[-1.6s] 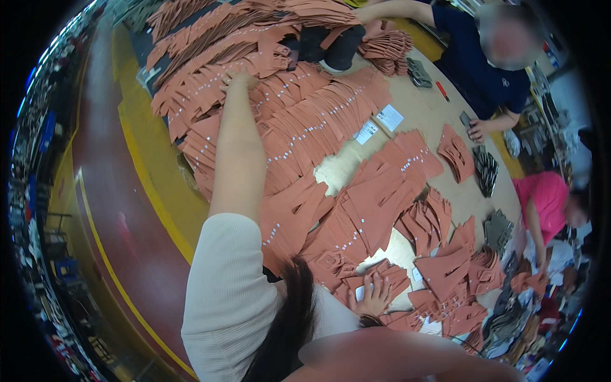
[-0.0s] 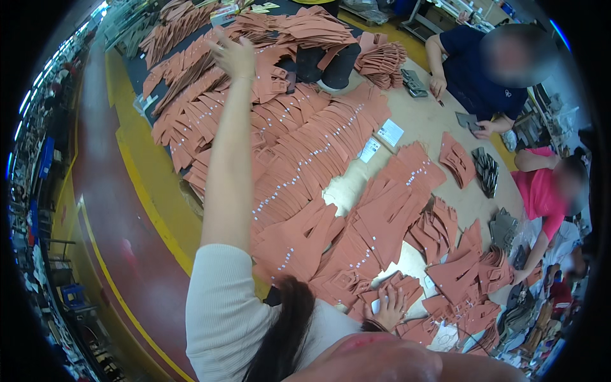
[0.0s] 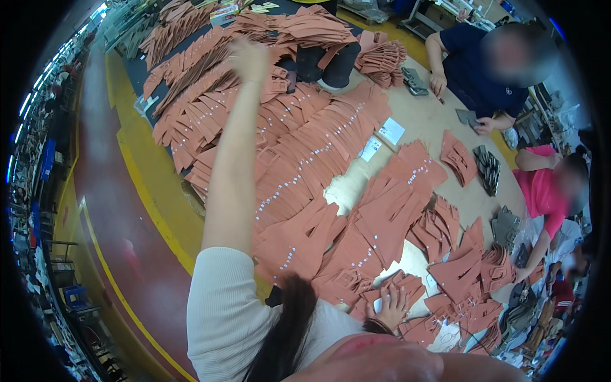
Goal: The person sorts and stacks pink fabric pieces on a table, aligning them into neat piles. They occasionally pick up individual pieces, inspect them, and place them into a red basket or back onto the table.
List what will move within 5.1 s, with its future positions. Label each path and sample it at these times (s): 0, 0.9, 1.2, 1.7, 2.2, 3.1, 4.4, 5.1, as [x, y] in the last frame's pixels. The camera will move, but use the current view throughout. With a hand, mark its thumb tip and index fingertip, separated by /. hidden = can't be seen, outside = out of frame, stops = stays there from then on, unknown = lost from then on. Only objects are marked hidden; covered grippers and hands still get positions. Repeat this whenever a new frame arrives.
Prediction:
red pen: hidden hidden hidden hidden hidden [397, 287] [409, 310] [412, 312]
left hand: [267, 49]/[256, 35] [296, 124]/[287, 108] [295, 123]/[287, 108] [277, 57]/[256, 49] [259, 11]/[251, 11] [369, 305]/[381, 309] [355, 313]/[370, 304] [356, 313]/[370, 305]
right hand: [370, 303]/[384, 289] [370, 302]/[384, 289] [370, 302]/[384, 289] [369, 302]/[383, 290] [368, 304]/[381, 291] [384, 297]/[416, 283] [383, 298]/[390, 308] [391, 295]/[393, 307]

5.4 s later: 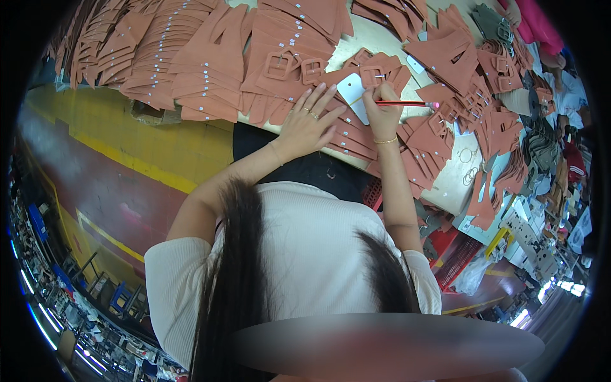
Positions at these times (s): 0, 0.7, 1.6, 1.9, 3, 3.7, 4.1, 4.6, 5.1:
red pen: [406, 103] [312, 107] hidden hidden hidden hidden hidden hidden hidden
bundle of pink buckle pieces with white tag: [366, 83] [366, 83] [367, 86] [370, 89] [424, 120] [411, 227] [428, 229] stops
left hand: [332, 126]/[343, 108] [292, 100]/[290, 87] unknown
right hand: [366, 88]/[375, 102] [320, 134]/[327, 129] [369, 86]/[361, 88] [380, 92]/[378, 92] [416, 130]/[403, 107] [383, 212]/[379, 211] [440, 211]/[439, 209] [460, 149]/[462, 144] [446, 158]/[448, 154]

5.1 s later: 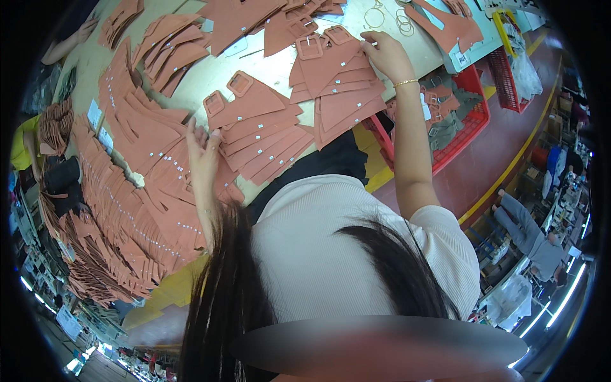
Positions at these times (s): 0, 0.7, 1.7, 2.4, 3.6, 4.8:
pink fabric piece with two buckles: [323, 61] [323, 61] [301, 68] [267, 58] [261, 105] [245, 128]
pink fabric piece with two buckles: [243, 100] [243, 100] [251, 97] [230, 89] [221, 87] [221, 87]
left hand: [216, 130]/[193, 118] [202, 125]/[191, 117] [221, 115]/[220, 113] [210, 107]/[206, 103] [239, 133]/[231, 124] [188, 138]/[218, 113]
right hand: [364, 44]/[364, 36] [364, 69]/[375, 71] [335, 24]/[358, 32] [285, 51]/[304, 53] [282, 96]/[289, 82] [261, 116]/[248, 98]

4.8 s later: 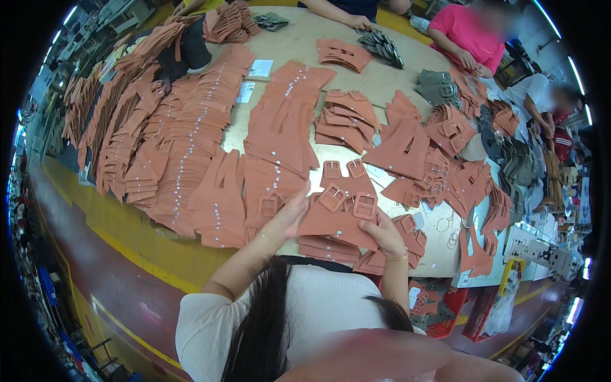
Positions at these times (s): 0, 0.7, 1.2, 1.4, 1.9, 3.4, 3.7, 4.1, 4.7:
pink fabric piece with two buckles: [338, 216] [388, 214] [394, 214] [406, 214] [416, 219] [388, 221] [339, 198] [340, 203] [340, 203]
left hand: [312, 181]/[338, 192] [306, 214]/[316, 216] [244, 188]/[258, 187] [243, 186]/[258, 186] [254, 185]/[269, 186] [256, 155]/[267, 154] [262, 146]/[268, 148] [270, 141]/[269, 139] [270, 148]/[270, 146]
right hand: [359, 222]/[357, 204] [403, 221]/[407, 202] [413, 219]/[416, 202] [423, 223]/[427, 207] [430, 227]/[434, 213] [403, 225]/[405, 209] [363, 209]/[361, 196] [380, 189]/[391, 186] [402, 166]/[418, 164]

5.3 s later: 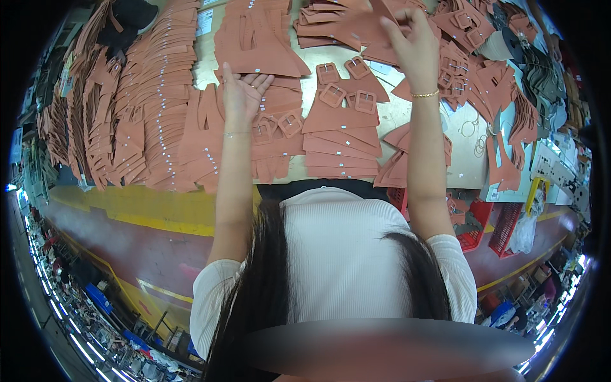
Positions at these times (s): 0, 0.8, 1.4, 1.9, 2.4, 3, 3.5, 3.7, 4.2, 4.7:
pink fabric piece with two buckles: [350, 80] [350, 79] [322, 36] [248, 49] [247, 52] [251, 54] [251, 54] [246, 48] [233, 34] outside
pink fabric piece with two buckles: [409, 139] [409, 139] [409, 139] [409, 139] [409, 139] [419, 142] [357, 34] [244, 36] [241, 53] outside
large pink slitted fabric piece: [256, 48] [257, 45] [243, 41] [259, 24] [272, 38] [267, 33] [256, 31] [261, 37] [274, 55] outside
large pink slitted fabric piece: [374, 21] [408, 45] stops
left hand: [225, 63]/[246, 63] [239, 65]/[243, 64] [238, 67]/[242, 63] [243, 70]/[251, 67] [240, 64]/[246, 65] [246, 68]/[244, 70] [254, 66]/[254, 68] [255, 67]/[257, 66] [236, 57]/[241, 54] outside
right hand: [383, 22]/[392, 18] [368, 78]/[379, 76] [332, 24]/[336, 18] [270, 59]/[275, 58] [412, 131]/[410, 131] [445, 169]/[439, 174] [389, 45]/[376, 51] [283, 30]/[278, 45] [313, 66]/[319, 79] [329, 94]/[334, 94]

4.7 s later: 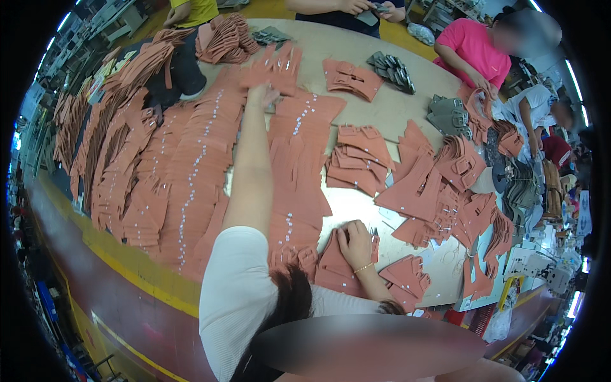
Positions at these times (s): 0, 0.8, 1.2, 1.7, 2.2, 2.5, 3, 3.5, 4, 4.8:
large pink slitted fabric piece: [296, 186] [296, 186] [290, 183] [292, 183] [288, 182] [291, 172] [291, 167] [298, 167] [289, 148] [294, 154]
large pink slitted fabric piece: hidden hidden hidden hidden hidden [304, 211] [304, 211] [306, 211] [301, 185] [303, 189]
left hand: [267, 78]/[272, 81] [266, 186]/[260, 180] [272, 193]/[255, 178] [272, 188]/[260, 179] [261, 184]/[255, 176] [254, 168]/[254, 158] [270, 175]/[253, 161] [278, 166]/[272, 153] [273, 157]/[265, 147] [279, 163]/[264, 149]
right hand: [340, 230]/[345, 231] [341, 228]/[344, 227] [384, 251]/[384, 247] [395, 249]/[395, 246] [415, 215]/[421, 208] [415, 210]/[419, 197] [420, 203]/[421, 194] [432, 186]/[434, 182] [425, 193]/[430, 184] [426, 194]/[434, 189]

